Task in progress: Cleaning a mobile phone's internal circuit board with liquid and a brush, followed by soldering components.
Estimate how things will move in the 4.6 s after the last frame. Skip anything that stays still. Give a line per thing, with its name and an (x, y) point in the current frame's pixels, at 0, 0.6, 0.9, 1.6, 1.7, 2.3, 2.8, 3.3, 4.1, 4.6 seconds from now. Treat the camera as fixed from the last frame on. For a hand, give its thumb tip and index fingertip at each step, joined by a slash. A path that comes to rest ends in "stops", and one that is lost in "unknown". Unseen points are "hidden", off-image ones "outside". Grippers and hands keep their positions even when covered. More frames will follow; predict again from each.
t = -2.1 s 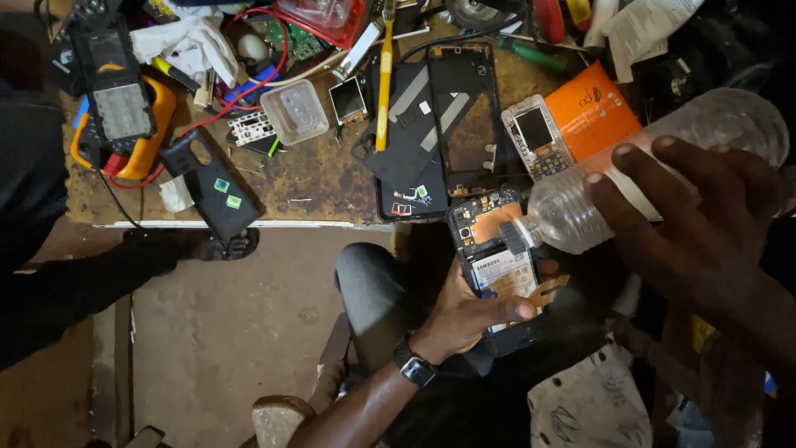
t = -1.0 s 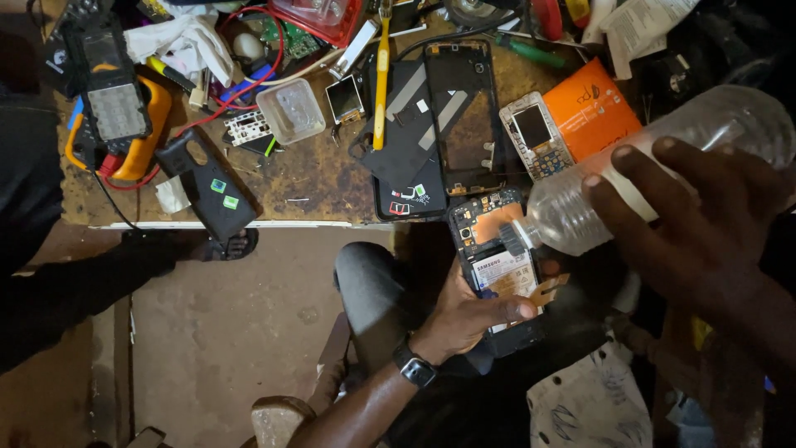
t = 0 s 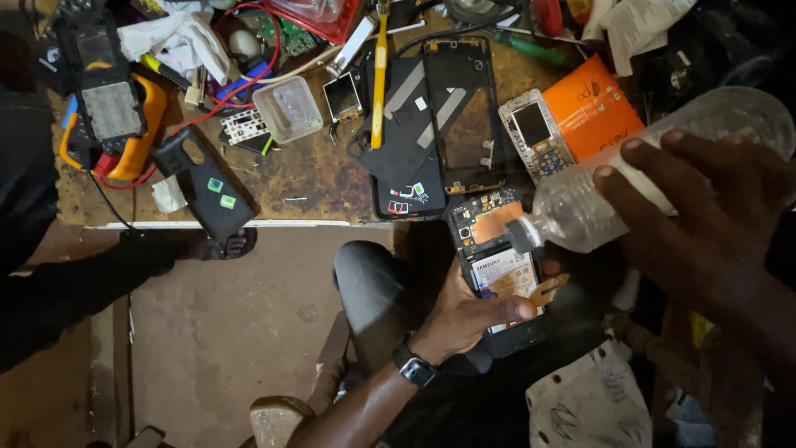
clear plastic bottle: (658, 168) (658, 169) (658, 173) (640, 179) (645, 180) (645, 185) (629, 224) (684, 192) (668, 179) (665, 175)
left hand: (532, 308)/(524, 217) (531, 308)/(533, 235) (535, 310)/(534, 247) (533, 311)/(533, 223) (536, 312)/(536, 229) (541, 312)/(542, 238) (535, 327)/(543, 248) (540, 324)/(549, 255) (538, 312)/(531, 225) (536, 306)/(526, 215)
right hand: (593, 207)/(606, 179) (600, 200)/(605, 182) (605, 206)/(609, 181) (605, 217)/(594, 190) (605, 212)/(593, 197) (574, 214)/(584, 199) (604, 255)/(647, 163) (638, 236)/(650, 199) (635, 220)/(621, 187) (616, 215)/(609, 188)

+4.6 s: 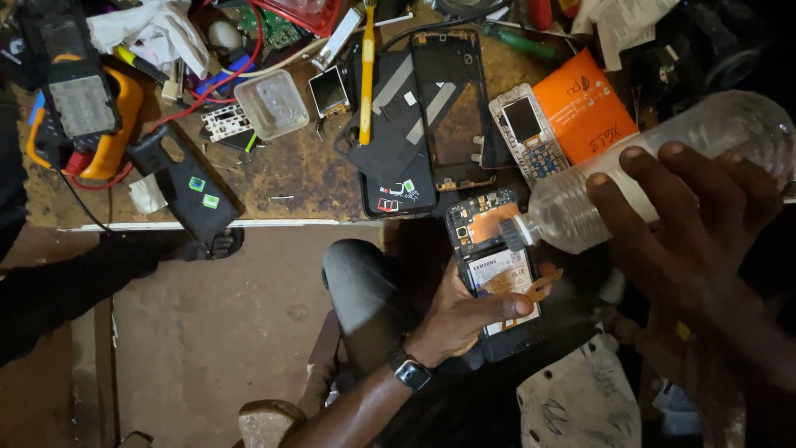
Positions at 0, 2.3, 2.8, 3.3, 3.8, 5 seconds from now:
opened Samsung smartphone: (496, 271) (488, 261) (491, 266) (484, 263) (474, 252) (490, 258)
yellow toothbrush: (367, 70) (367, 70) (367, 70) (366, 53) (407, 52) (536, 256)
left hand: (528, 304)/(517, 212) (517, 296)/(520, 236) (522, 304)/(528, 241) (515, 298)/(514, 237) (508, 287)/(513, 220) (519, 300)/(521, 239)
right hand: (606, 211)/(599, 184) (741, 31)/(736, 46) (606, 49)/(614, 80) (335, 107)/(335, 107) (449, 107)/(450, 69) (595, 262)/(594, 256)

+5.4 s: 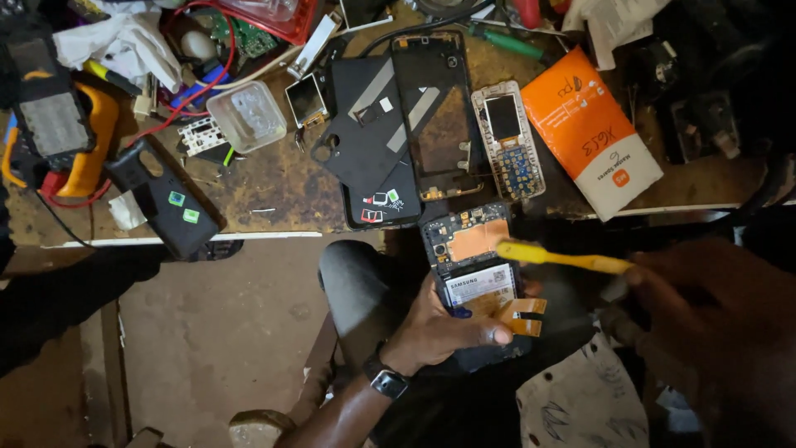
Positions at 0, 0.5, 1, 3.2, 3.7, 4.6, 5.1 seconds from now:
opened Samsung smartphone: (478, 284) (477, 281) (473, 275) (454, 256) (458, 261) (439, 254) (433, 250)
clear plastic bottle: hidden hidden hidden hidden hidden (673, 227) (693, 229)
yellow toothbrush: (572, 260) (561, 268) (602, 285) hidden hidden hidden hidden
left hand: (503, 334)/(507, 244) (506, 331)/(500, 245) (507, 327)/(508, 248) (498, 299)/(486, 231) (497, 299)/(491, 230) (485, 285)/(454, 224) (483, 282)/(453, 226)
right hand: (638, 274)/(633, 259) (625, 286)/(633, 321) (669, 299)/(668, 306) unknown

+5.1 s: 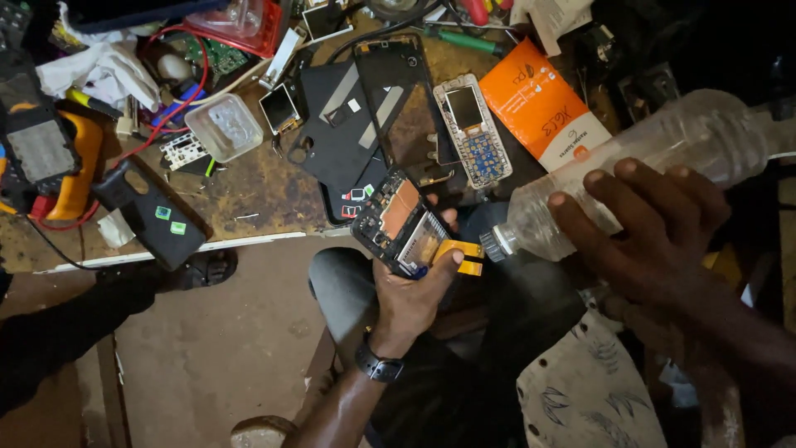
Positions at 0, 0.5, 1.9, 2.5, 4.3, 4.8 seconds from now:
opened Samsung smartphone: (408, 229) (408, 229) (405, 229) (409, 228) (433, 241) (471, 245)
clear plastic bottle: (632, 174) (630, 180) (614, 202) (613, 199) hidden hidden
left hand: (457, 253)/(425, 205) (455, 248)/(424, 204) (455, 245)/(425, 205) (458, 246)/(431, 208) (415, 260)/(451, 205) (446, 235)/(483, 203)
right hand: (568, 198)/(560, 202) (564, 230)/(551, 211) (560, 239)/(550, 233) (551, 262)/(602, 199) outside (570, 169)/(577, 158)

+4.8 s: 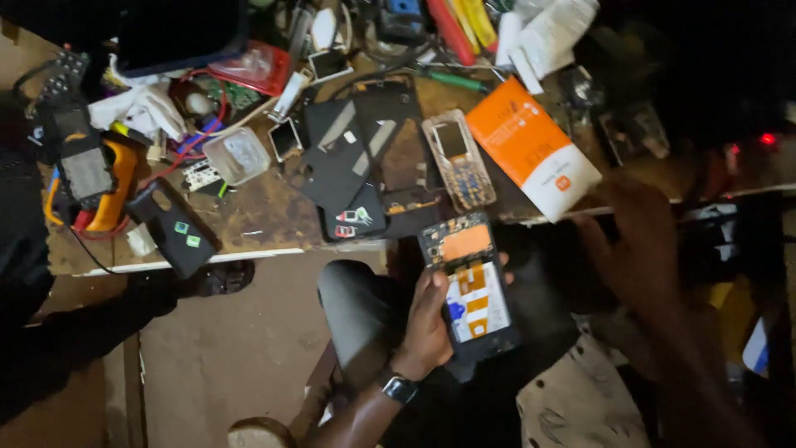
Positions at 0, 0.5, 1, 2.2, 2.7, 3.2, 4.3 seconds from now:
opened Samsung smartphone: (469, 285) (534, 191) (537, 175) (541, 168) stops
opened keypad phone with blue circuit board: (459, 159) (459, 159) (459, 159) (459, 159) (459, 159) (459, 159) (468, 176)
left hand: (441, 277)/(483, 244) (544, 155)/(530, 156) (559, 177)/(495, 164) (579, 256)/(560, 222) (486, 254)/(488, 241) (460, 217)/(465, 200) (450, 190)/(450, 178)
right hand: (573, 216)/(582, 204) (589, 202)/(585, 187) (593, 202)/(595, 180) unknown

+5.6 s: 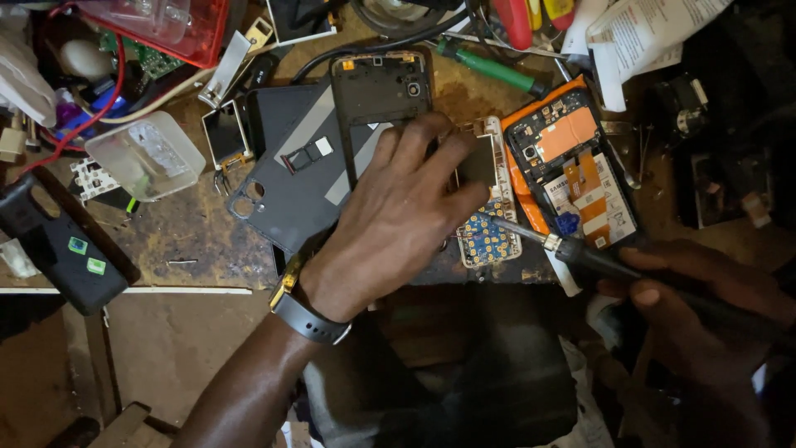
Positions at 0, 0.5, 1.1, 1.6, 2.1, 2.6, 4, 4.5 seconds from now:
soldering iron: (632, 277) (665, 290) (670, 323) (680, 321) (686, 319) (688, 314) (690, 329) (685, 324)
opened keypad phone with blue circuit board: (483, 193) (486, 192) (489, 194) (489, 195) (492, 195) (485, 188) (487, 196) (505, 202)
black hollow phone frame: (387, 134) (387, 134) (387, 134) (387, 134) (387, 134) (386, 149) (380, 160) (380, 160)
left hand: (459, 207)/(454, 199) (453, 206)/(479, 176) (429, 218)/(513, 196) (470, 231)/(514, 211) (435, 219)/(512, 190) (399, 198)/(423, 152) (442, 209)/(497, 188) (478, 230)/(541, 206)
right hand: (635, 280)/(632, 252) (713, 313)/(696, 281) (693, 318)/(642, 342) (710, 317)/(659, 331) (713, 318)/(654, 340) (720, 327)/(682, 333) (737, 367)/(734, 329) (712, 319)/(654, 345)

